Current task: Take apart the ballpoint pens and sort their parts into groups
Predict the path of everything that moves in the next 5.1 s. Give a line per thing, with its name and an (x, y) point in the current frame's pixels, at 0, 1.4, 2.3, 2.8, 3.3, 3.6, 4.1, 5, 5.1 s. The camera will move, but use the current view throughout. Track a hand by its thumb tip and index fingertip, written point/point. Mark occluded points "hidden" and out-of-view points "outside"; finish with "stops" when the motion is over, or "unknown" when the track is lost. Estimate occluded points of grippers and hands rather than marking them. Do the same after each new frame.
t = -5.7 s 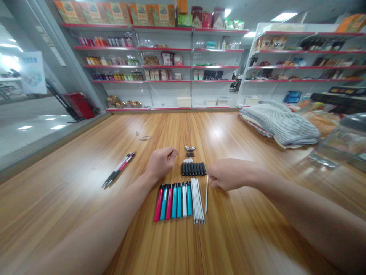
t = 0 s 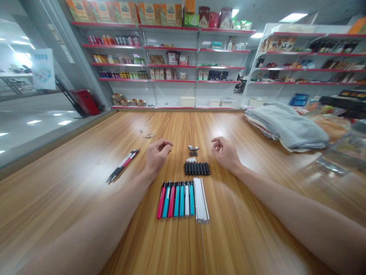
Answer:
red pen barrel: (162, 145) (196, 150) (206, 146) (204, 154) (202, 154) (203, 153) (194, 151) (191, 149) (191, 149)
left hand: (170, 146)/(173, 145) (186, 156)/(187, 153) (184, 157)/(185, 157) (185, 159)/(187, 157) (185, 159)/(188, 157) (186, 159)/(188, 157) (190, 157)/(191, 155) (186, 151)/(187, 150) (187, 152)/(189, 151)
right hand: (218, 142)/(216, 139) (207, 147)/(205, 147) (216, 142)/(213, 147) (212, 147)/(211, 152) (210, 147)/(210, 152) (210, 146)/(210, 151) (203, 150)/(200, 149) stops

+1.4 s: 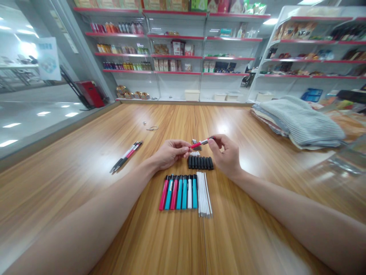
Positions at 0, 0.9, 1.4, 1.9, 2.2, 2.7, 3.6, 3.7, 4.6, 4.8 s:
red pen barrel: (200, 144) (210, 140) (207, 148) (206, 148) (207, 148) (197, 145) (195, 142) (195, 142) (157, 162) (159, 163)
left hand: (189, 149)/(191, 147) (187, 150)/(188, 150) (188, 153)/(190, 151) (189, 153)/(191, 150) (190, 152)/(192, 151) (193, 150)/(194, 148) (189, 144)/(191, 144) (191, 145)/(192, 145) (158, 165)/(159, 163) (159, 160)/(167, 154)
right hand: (212, 141)/(210, 141) (221, 136)/(218, 142) (217, 141)/(215, 146) (215, 141)/(214, 147) (215, 140)/(214, 146) (208, 144)/(204, 143) (209, 145)/(206, 143) (208, 145)/(205, 144) (216, 141)/(213, 137) (217, 141)/(213, 138)

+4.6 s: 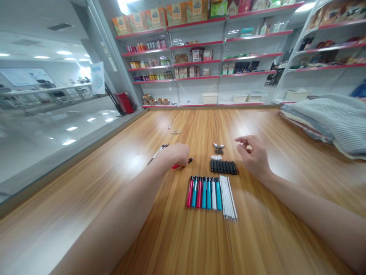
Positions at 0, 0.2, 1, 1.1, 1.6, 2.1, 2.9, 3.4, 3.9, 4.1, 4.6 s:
red pen barrel: (181, 163) (183, 164) (182, 186) (182, 186) (178, 188) (182, 190) (185, 191) stops
red ballpoint pen: (164, 148) (164, 148) hidden hidden hidden hidden hidden (159, 157) (183, 147) (187, 138) (234, 153)
white ballpoint pen: (156, 155) (156, 155) (156, 155) (156, 155) (156, 155) (156, 155) (156, 155) (156, 155) (183, 145) (183, 152) (172, 153)
black pen grip: hidden hidden hidden hidden hidden hidden hidden (151, 164) (179, 163) (193, 162) (235, 160)
left hand: (184, 166)/(185, 164) (184, 162)/(191, 156) (186, 179)/(184, 179) (186, 179)/(181, 180) (189, 178)/(183, 178) (188, 179)/(188, 179) (188, 177)/(187, 180) (163, 155)/(157, 155) (182, 151)/(179, 151) (184, 143)/(180, 144) (215, 150)/(216, 149)
right hand: (241, 146)/(237, 142) (241, 146)/(237, 143) (240, 147)/(236, 146) (241, 147)/(236, 147) (241, 148)/(235, 148) (241, 148)/(235, 149) (241, 148)/(235, 150) (244, 147)/(237, 149) (244, 148)/(237, 149) (243, 147)/(237, 143) (225, 162)/(225, 161)

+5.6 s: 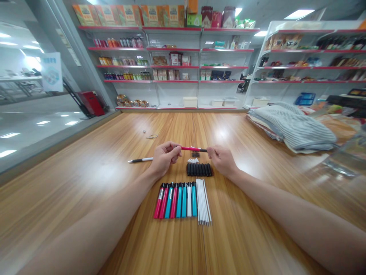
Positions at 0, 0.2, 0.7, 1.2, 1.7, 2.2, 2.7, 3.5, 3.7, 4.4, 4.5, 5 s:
red ballpoint pen: (192, 149) (191, 149) (190, 152) (188, 151) (194, 150) (190, 157) stops
black pen grip: (204, 150) (204, 151) (202, 152) (201, 151) (206, 150) (201, 156) (196, 155) stops
left hand: (181, 148)/(180, 149) (182, 148)/(178, 154) (179, 149)/(171, 160) (178, 148)/(170, 158) (187, 152)/(186, 152) (185, 157)/(178, 166) (190, 157)/(189, 155) (191, 161)/(189, 158) (191, 161)/(189, 159) (190, 161)/(186, 160) (190, 161)/(186, 160) (191, 161)/(190, 157)
right hand: (209, 148)/(211, 158) (209, 148)/(212, 159) (207, 151)/(209, 159) (207, 150)/(206, 157) (211, 146)/(213, 158) (206, 153)/(211, 163) (202, 155)/(204, 160) (203, 156)/(208, 164) (203, 155)/(208, 163) (204, 156)/(203, 158) stops

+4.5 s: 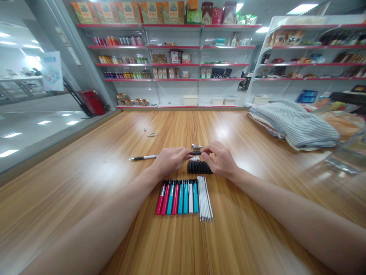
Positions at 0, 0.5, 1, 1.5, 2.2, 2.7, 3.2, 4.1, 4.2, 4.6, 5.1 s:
red ballpoint pen: (189, 154) (189, 153) (186, 149) (184, 147) (184, 146) (184, 145) (184, 146) (190, 154) stops
black pen grip: (197, 154) (196, 153) (192, 147) (189, 145) (189, 144) (188, 143) (188, 144) (196, 154) stops
silver pen tip: (202, 154) (201, 152) (208, 147) (203, 142) (200, 145) stops
left hand: (191, 159)/(187, 157) (192, 159)/(191, 154) (186, 151)/(184, 152) (184, 149)/(182, 151) (184, 148)/(182, 150) (183, 147)/(182, 150) (184, 147)/(182, 150) (191, 157)/(192, 156) stops
right hand: (204, 154)/(204, 156) (203, 154)/(205, 158) (210, 147)/(209, 148) (206, 142)/(202, 143) (203, 144)/(200, 143) (205, 145)/(200, 143) (204, 144)/(200, 144) (200, 155)/(201, 158) stops

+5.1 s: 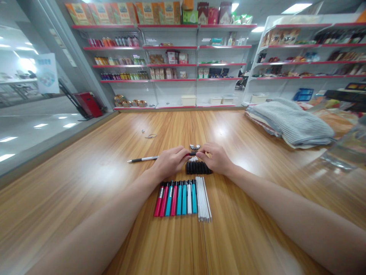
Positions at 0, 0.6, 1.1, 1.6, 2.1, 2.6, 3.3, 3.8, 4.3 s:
black pen grip: (194, 154) (193, 154) (194, 152) (194, 152) (194, 152) (201, 150) (215, 165) (213, 167) (213, 167)
left hand: (190, 158)/(189, 157) (189, 158)/(188, 156) (188, 156)/(187, 156) (188, 156)/(180, 160) (189, 158)/(190, 152) (186, 156)/(183, 158) (184, 156)/(180, 160) stops
right hand: (198, 154)/(200, 157) (198, 155)/(199, 155) (201, 153)/(200, 151) (202, 153)/(200, 151) (202, 154)/(201, 152) (204, 153)/(203, 150) (218, 161)/(215, 159) (215, 164)/(213, 161) (215, 165)/(212, 161)

